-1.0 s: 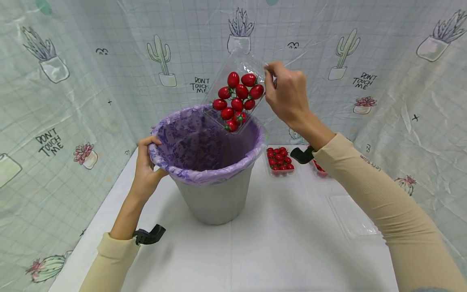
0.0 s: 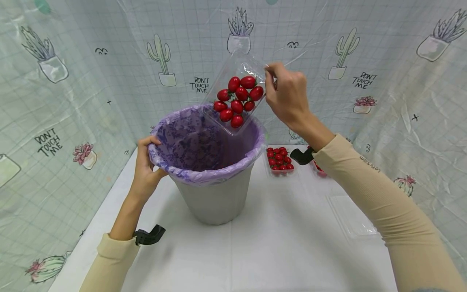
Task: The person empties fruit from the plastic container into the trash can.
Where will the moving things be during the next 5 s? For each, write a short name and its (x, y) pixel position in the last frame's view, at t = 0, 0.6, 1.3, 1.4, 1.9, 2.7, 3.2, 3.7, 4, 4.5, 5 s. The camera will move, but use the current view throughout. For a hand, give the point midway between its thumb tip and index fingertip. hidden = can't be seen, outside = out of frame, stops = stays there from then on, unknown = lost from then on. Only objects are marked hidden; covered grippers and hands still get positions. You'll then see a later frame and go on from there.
clear plastic cherry tomato container: (236, 92) (237, 92) (236, 93) (235, 93) (235, 90) (235, 88) (234, 87) stops

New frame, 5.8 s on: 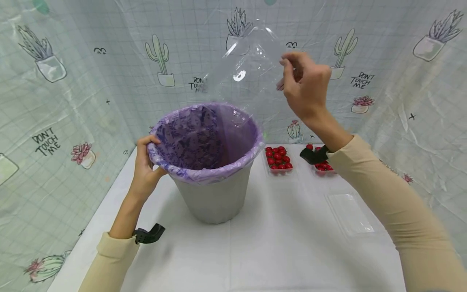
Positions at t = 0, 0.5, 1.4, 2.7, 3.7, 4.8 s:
clear plastic cherry tomato container: (246, 74) (283, 84) (302, 176) (297, 217) stops
right hand: (281, 58) (316, 71) (310, 158) (296, 191) (296, 165) (294, 161)

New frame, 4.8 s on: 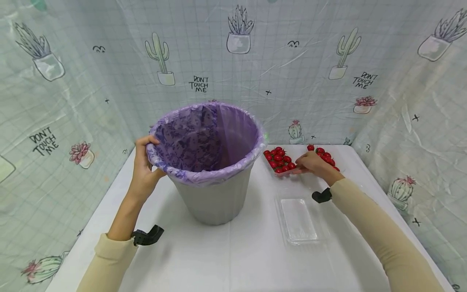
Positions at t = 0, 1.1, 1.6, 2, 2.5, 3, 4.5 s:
clear plastic cherry tomato container: (282, 161) (292, 134) (292, 117) (287, 107) (274, 102) (260, 101) (239, 96)
right hand: (295, 162) (311, 131) (314, 111) (312, 98) (300, 90) (287, 88) (266, 80)

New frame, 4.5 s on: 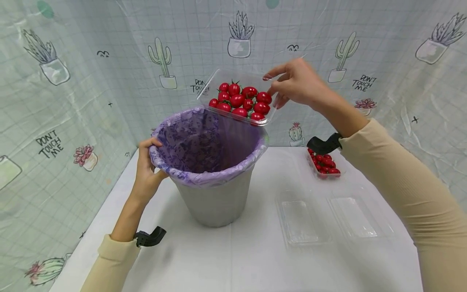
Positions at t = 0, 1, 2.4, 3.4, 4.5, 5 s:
clear plastic cherry tomato container: (239, 99) (235, 100) (233, 102) stops
right hand: (266, 83) (261, 83) (258, 81) (256, 81) (254, 80) (252, 79)

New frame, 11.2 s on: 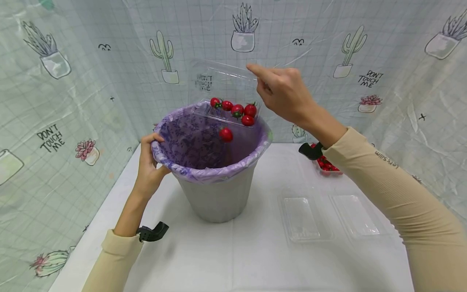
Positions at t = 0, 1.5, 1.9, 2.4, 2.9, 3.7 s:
clear plastic cherry tomato container: (225, 93) (222, 92) (222, 92) (226, 88) (233, 82) (272, 80)
right hand: (252, 72) (251, 73) (252, 72) (255, 69) (266, 63) (298, 65)

